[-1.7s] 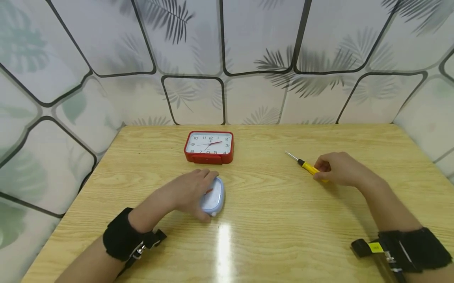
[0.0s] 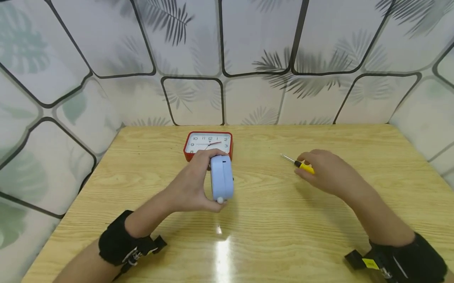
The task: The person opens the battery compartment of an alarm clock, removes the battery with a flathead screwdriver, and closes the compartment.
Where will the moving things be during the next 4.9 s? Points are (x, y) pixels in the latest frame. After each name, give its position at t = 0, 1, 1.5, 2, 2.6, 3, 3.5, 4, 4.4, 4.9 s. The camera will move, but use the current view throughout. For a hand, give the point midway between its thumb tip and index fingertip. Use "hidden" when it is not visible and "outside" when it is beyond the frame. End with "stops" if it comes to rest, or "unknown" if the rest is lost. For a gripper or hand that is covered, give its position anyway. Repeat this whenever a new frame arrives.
light blue alarm clock: (221, 178) (237, 190) (245, 197) (251, 192) (250, 194) (249, 196) (249, 195) (249, 195) (249, 200) (249, 212)
light blue battery cover: hidden (242, 201) (249, 210) (251, 202) (251, 203) (249, 208) (249, 207) (248, 207) (249, 209) (249, 220)
left hand: (225, 177) (234, 189) (241, 197) (241, 193) (236, 202) (234, 207) (234, 206) (236, 202) (239, 208) (242, 216)
right hand: (297, 168) (254, 195) (256, 201) (260, 194) (260, 195) (258, 197) (258, 197) (258, 198) (257, 201) (255, 212)

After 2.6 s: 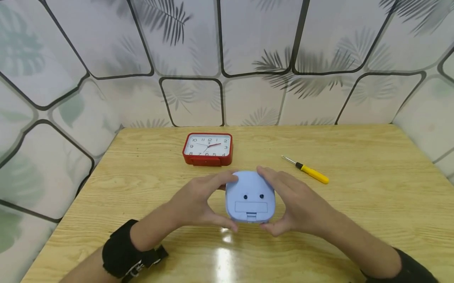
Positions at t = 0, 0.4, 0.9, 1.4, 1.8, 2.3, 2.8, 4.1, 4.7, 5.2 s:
light blue alarm clock: (250, 197) (249, 200) (249, 199) (248, 199) (249, 204) (249, 216) (250, 221) stops
light blue battery cover: (251, 208) (249, 212) (249, 212) (248, 211) (249, 213) (249, 224) (251, 228) (248, 228) stops
left hand: (236, 206) (234, 212) (233, 210) (235, 206) (239, 212) (242, 220) (242, 221) (242, 218) (241, 222) (241, 225)
right hand: (260, 198) (258, 201) (258, 201) (259, 202) (257, 204) (255, 216) (257, 219) (252, 233) stops

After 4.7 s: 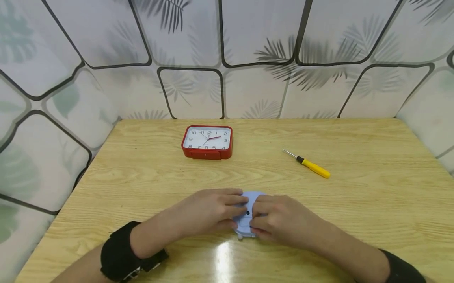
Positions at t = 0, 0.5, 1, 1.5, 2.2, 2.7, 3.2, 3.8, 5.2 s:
light blue battery cover: (248, 222) (247, 223) (247, 221) (247, 219) (252, 210) (275, 184) (280, 191) stops
left hand: (241, 217) (241, 220) (241, 220) (241, 221) (239, 222) (237, 228) (239, 231) stops
right hand: (251, 229) (252, 227) (253, 226) (252, 223) (262, 212) (284, 188) (286, 196) (296, 185) (312, 175)

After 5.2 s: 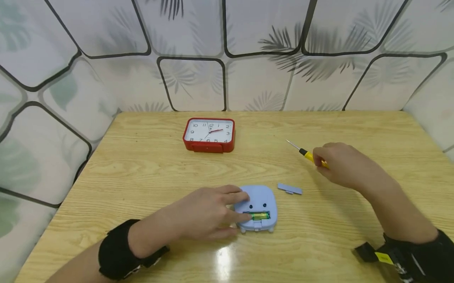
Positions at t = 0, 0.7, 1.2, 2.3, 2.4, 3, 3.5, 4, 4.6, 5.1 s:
yellow-handled screwdriver: (311, 157) (295, 160) (290, 177) (289, 190) (289, 190) (287, 192) (299, 196) (302, 199) (292, 194) (284, 195)
right hand: (317, 169) (297, 164) (297, 172) (290, 188) (291, 189) (289, 194) (298, 200) (299, 203) (291, 199) (276, 196)

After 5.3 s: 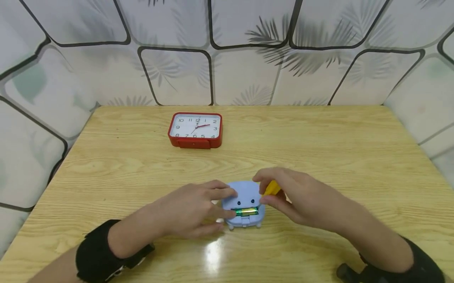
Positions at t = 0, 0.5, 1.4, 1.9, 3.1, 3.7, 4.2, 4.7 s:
yellow-handled screwdriver: (270, 192) (276, 183) (269, 187) (268, 187) (270, 185) (279, 167) (290, 150) (295, 148)
right hand: (258, 190) (272, 185) (266, 187) (263, 184) (265, 180) (280, 165) (288, 151) (293, 149)

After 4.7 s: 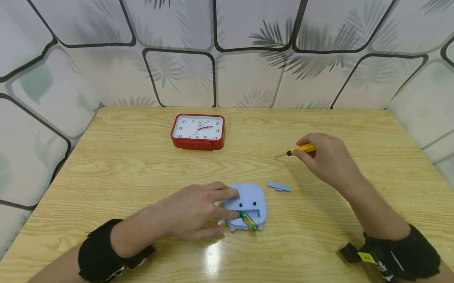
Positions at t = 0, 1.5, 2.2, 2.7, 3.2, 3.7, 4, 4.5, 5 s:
yellow-handled screwdriver: (298, 150) (298, 162) (300, 163) (300, 169) (300, 174) stops
right hand: (296, 151) (292, 163) (298, 167) (298, 172) (297, 179) (297, 176) (284, 178) (260, 214) (250, 229)

